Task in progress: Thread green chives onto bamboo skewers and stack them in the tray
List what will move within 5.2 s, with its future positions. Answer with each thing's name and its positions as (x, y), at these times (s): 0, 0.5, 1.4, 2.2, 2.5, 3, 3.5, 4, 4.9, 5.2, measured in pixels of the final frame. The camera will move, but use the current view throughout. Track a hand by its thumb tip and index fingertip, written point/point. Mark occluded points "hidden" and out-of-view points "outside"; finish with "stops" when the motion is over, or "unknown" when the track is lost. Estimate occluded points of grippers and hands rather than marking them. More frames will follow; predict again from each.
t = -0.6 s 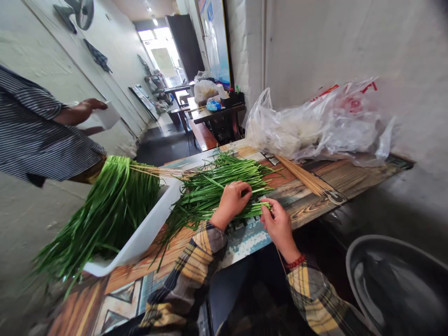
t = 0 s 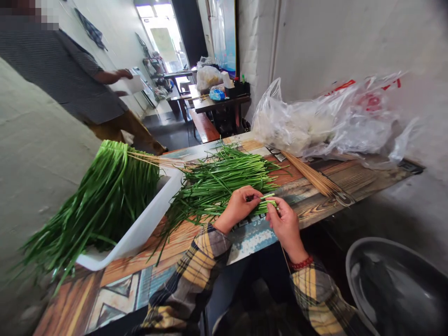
bamboo skewer: (282, 247) (282, 248) (281, 247) (280, 247) (281, 249) (280, 241) (281, 246) (281, 248) (283, 244) (308, 241)
small bunch of green chives: (256, 210) (256, 211) (257, 209) (247, 207) (257, 209) (254, 203) (259, 206) (256, 209) (236, 188) (252, 189)
left hand: (260, 199)/(264, 200) (259, 200)/(264, 202) (260, 200)/(263, 203) (230, 183)/(233, 180) (263, 197)/(266, 188) (261, 198)/(262, 203) (267, 202)/(259, 212) (261, 199)/(267, 200) (273, 203)/(272, 182) (210, 187)/(205, 172)
right hand: (268, 204)/(265, 201) (268, 204)/(265, 201) (268, 205)/(270, 193) (270, 203)/(271, 199) (274, 204)/(270, 200) (268, 212)/(264, 213) (268, 209)/(264, 216) (266, 203)/(266, 197) (280, 178)/(279, 179) (300, 181)/(299, 183)

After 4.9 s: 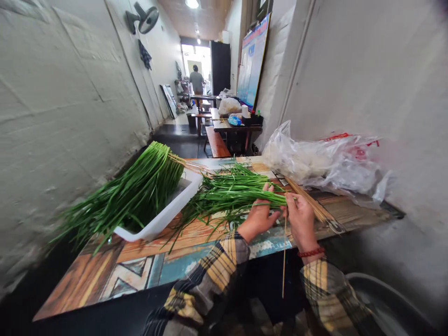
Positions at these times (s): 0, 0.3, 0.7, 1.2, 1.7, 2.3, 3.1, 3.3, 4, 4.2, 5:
bamboo skewer: (285, 248) (305, 252) (317, 250) (350, 272) (331, 283) (278, 267) (277, 264) (278, 262) (279, 264) (283, 262) (281, 253)
small bunch of green chives: (251, 196) (261, 201) (273, 197) (294, 190) (263, 219) (239, 226) (253, 223) (253, 224) (257, 227) (258, 227) (260, 223)
left hand: (279, 214)/(280, 197) (229, 192)/(226, 179) (228, 207)/(224, 214) (255, 241)/(259, 241) (236, 219)/(237, 218) (249, 206)/(249, 206) (260, 214)/(264, 210) (263, 198)/(264, 197) (263, 206)/(266, 206) (268, 209)/(271, 208) (267, 208)/(269, 212)
right hand: (288, 193)/(286, 195) (303, 200)/(301, 203) (320, 198)/(316, 200) (352, 206)/(349, 207) (313, 216)/(306, 215) (270, 213)/(265, 216) (273, 220)/(269, 221) (273, 219)/(269, 221) (275, 219)/(271, 222) (276, 217)/(271, 219) (281, 215)/(278, 217)

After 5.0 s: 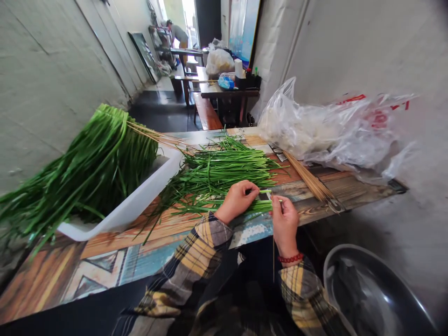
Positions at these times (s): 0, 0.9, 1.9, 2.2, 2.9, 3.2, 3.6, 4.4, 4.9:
bamboo skewer: (273, 239) (276, 238) (277, 241) (278, 243) (274, 245) (276, 235) (282, 234) (277, 233) (277, 236)
small bunch of green chives: (250, 207) (251, 211) (252, 212) (255, 212) (257, 214) (254, 201) (254, 200) (254, 206) (250, 204)
left hand: (259, 191)/(261, 195) (261, 192)/(265, 193) (262, 195)/(265, 198) (263, 197)/(266, 202) (265, 204)/(269, 210) (256, 192)/(261, 194) (265, 198)/(264, 198) (266, 201)/(266, 206) (256, 179)/(258, 179)
right hand: (275, 198)/(271, 199) (271, 200)/(266, 197) (270, 201)/(269, 192) (273, 200)/(270, 195) (281, 200)/(274, 200) (271, 202)/(271, 194) (269, 207)/(264, 209) (271, 197)/(266, 198) (273, 196)/(266, 198)

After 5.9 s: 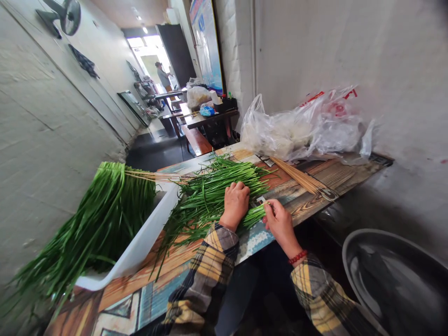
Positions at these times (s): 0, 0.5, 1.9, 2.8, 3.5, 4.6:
left hand: (248, 196)/(248, 197) (251, 199)/(257, 196) (256, 201)/(258, 203) (259, 206)/(260, 209) (259, 204)/(262, 206) (246, 192)/(248, 193)
right hand: (265, 204)/(263, 207) (266, 204)/(263, 205) (265, 206)/(263, 197) (267, 207)/(265, 200) (266, 208)/(265, 200) (263, 207)/(261, 204)

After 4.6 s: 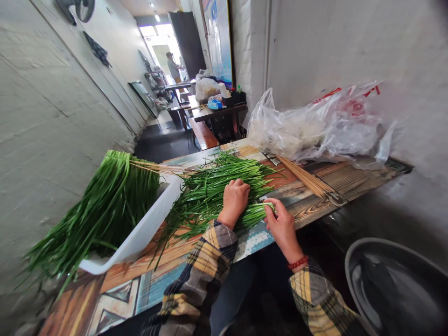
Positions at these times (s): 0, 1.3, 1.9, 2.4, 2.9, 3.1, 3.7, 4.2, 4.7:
left hand: (249, 190)/(250, 191) (257, 197)/(257, 194) (256, 196)/(261, 195) (260, 199)/(263, 202) (260, 199)/(263, 201) (260, 199)/(263, 202) (261, 200)/(263, 205) (252, 193)/(257, 193) (251, 194)/(252, 191)
right hand: (266, 207)/(264, 202) (266, 207)/(264, 203) (268, 206)/(267, 199) (268, 207)/(265, 201) (269, 206)/(265, 199) (268, 206)/(265, 199) (269, 207)/(269, 194) (268, 206)/(267, 202) (267, 206)/(267, 202)

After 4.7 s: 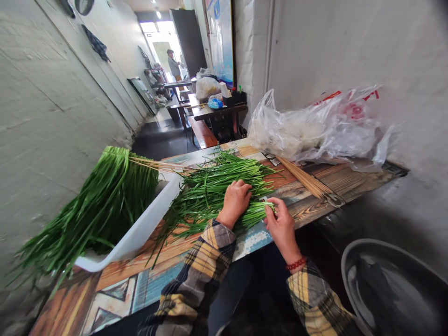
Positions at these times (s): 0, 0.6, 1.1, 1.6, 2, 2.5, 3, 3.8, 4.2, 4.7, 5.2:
left hand: (250, 193)/(252, 191) (249, 193)/(254, 191) (260, 196)/(263, 197) (261, 198)/(262, 201) (261, 198)/(262, 202) (261, 198)/(262, 202) (261, 199)/(262, 204) stops

